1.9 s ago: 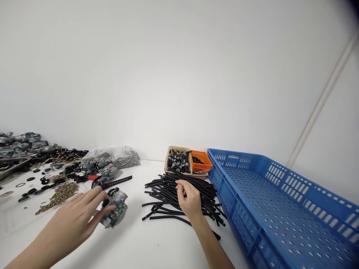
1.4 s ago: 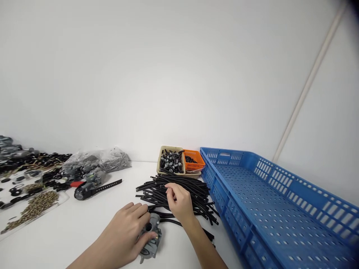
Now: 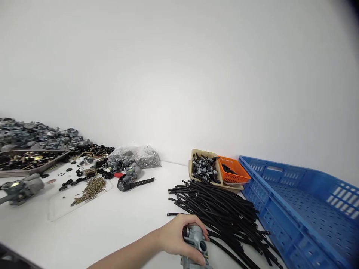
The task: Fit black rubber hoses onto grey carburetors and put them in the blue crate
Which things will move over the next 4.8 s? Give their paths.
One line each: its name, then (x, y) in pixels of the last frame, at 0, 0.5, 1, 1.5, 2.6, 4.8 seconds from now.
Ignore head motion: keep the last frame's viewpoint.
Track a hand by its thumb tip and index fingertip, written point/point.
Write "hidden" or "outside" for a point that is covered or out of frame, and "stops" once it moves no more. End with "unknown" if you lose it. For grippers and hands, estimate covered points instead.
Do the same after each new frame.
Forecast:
grey metal carburetor: (195, 247) (195, 249) (196, 254) (196, 257) (195, 260) (194, 254)
left hand: outside/(207, 239) outside/(207, 238) outside/(208, 238) (198, 240)/(210, 232) (200, 227)/(202, 243) (199, 228)/(206, 241)

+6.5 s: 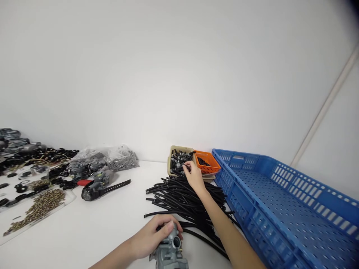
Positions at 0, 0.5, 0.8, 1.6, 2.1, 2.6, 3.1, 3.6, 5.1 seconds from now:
grey metal carburetor: (170, 250) (163, 239) (160, 225) stops
metal cap with black rubber sleeve: (187, 167) (179, 176) (175, 186) (165, 195) (165, 195) (165, 195) (165, 195) stops
left hand: (175, 221)/(182, 233) (166, 203)/(172, 219) (158, 193)/(166, 206) (156, 191)/(163, 205) (156, 192)/(164, 205) (157, 192)/(166, 204) (156, 192)/(165, 203) (157, 191)/(165, 202) (157, 193)/(163, 205)
right hand: (184, 165)/(183, 165) (184, 171)/(185, 174) (175, 183)/(177, 182) (163, 198)/(162, 195) (161, 201)/(160, 197) (162, 200)/(158, 195) (161, 201)/(159, 196) (162, 203)/(157, 197) (164, 204)/(155, 202)

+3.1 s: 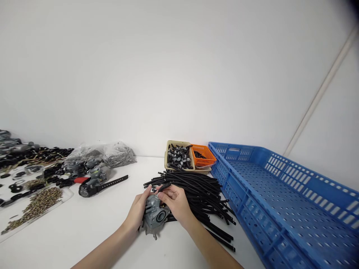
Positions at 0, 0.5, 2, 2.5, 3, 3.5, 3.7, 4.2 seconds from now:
left hand: (153, 186)/(162, 196) (153, 185)/(162, 195) (154, 187)/(159, 198) (154, 187)/(157, 200) (154, 187)/(156, 201) (154, 187)/(159, 199) (154, 187)/(155, 201) (154, 187)/(154, 200)
right hand: (158, 194)/(156, 189) (158, 196)/(154, 190) (160, 196)/(152, 195) (158, 198)/(154, 197) (152, 205)/(156, 195) (159, 195)/(153, 197) (161, 198)/(153, 196) (158, 201)/(156, 193)

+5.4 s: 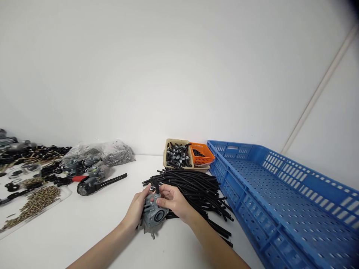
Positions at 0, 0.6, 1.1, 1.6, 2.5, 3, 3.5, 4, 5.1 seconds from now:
right hand: (155, 205)/(154, 195) (159, 196)/(150, 196) (158, 200)/(152, 195) (159, 198)/(152, 196) (159, 197)/(152, 192) (157, 202)/(152, 194) (156, 205)/(157, 197) (149, 207)/(154, 197) (155, 202)/(150, 196)

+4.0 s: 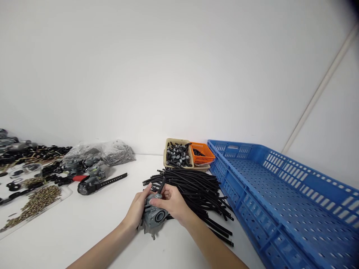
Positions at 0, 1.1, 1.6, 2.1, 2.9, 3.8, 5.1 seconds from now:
grey metal carburetor: (154, 215) (153, 215) (154, 215) (154, 215) (153, 214) (150, 205) (148, 203)
left hand: (154, 185)/(156, 200) (153, 184)/(156, 200) (153, 185)/(158, 201) (153, 184)/(159, 199) (151, 184)/(157, 195) (149, 186)/(150, 187) (149, 183)/(146, 193)
right hand: (149, 206)/(154, 197) (155, 201)/(150, 196) (157, 195)/(155, 194) (159, 190)/(158, 188) (155, 194)/(156, 190) (161, 190)/(166, 207) (156, 188)/(161, 203)

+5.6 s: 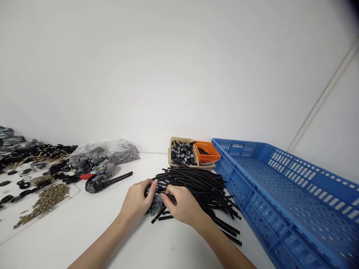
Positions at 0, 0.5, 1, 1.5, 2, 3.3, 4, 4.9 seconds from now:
grey metal carburetor: (155, 203) (155, 204) (155, 202) (153, 203) (153, 202) (152, 202) (152, 201) (154, 231)
metal cap with black rubber sleeve: (167, 196) (166, 196) (166, 194) (162, 195) (166, 194) (165, 192) (164, 189) (166, 197)
left hand: (157, 182)/(152, 193) (158, 182)/(154, 193) (157, 181)/(153, 193) (155, 180)/(154, 191) (155, 179)/(155, 190) (154, 179)/(154, 190) (154, 175)/(155, 186) (165, 188)/(171, 214)
right hand: (165, 195)/(169, 201) (165, 195)/(170, 202) (166, 196)/(162, 195) (166, 196)/(159, 195) (164, 193)/(162, 193) (165, 193)/(160, 192) (165, 192)/(160, 188) (165, 199)/(163, 200)

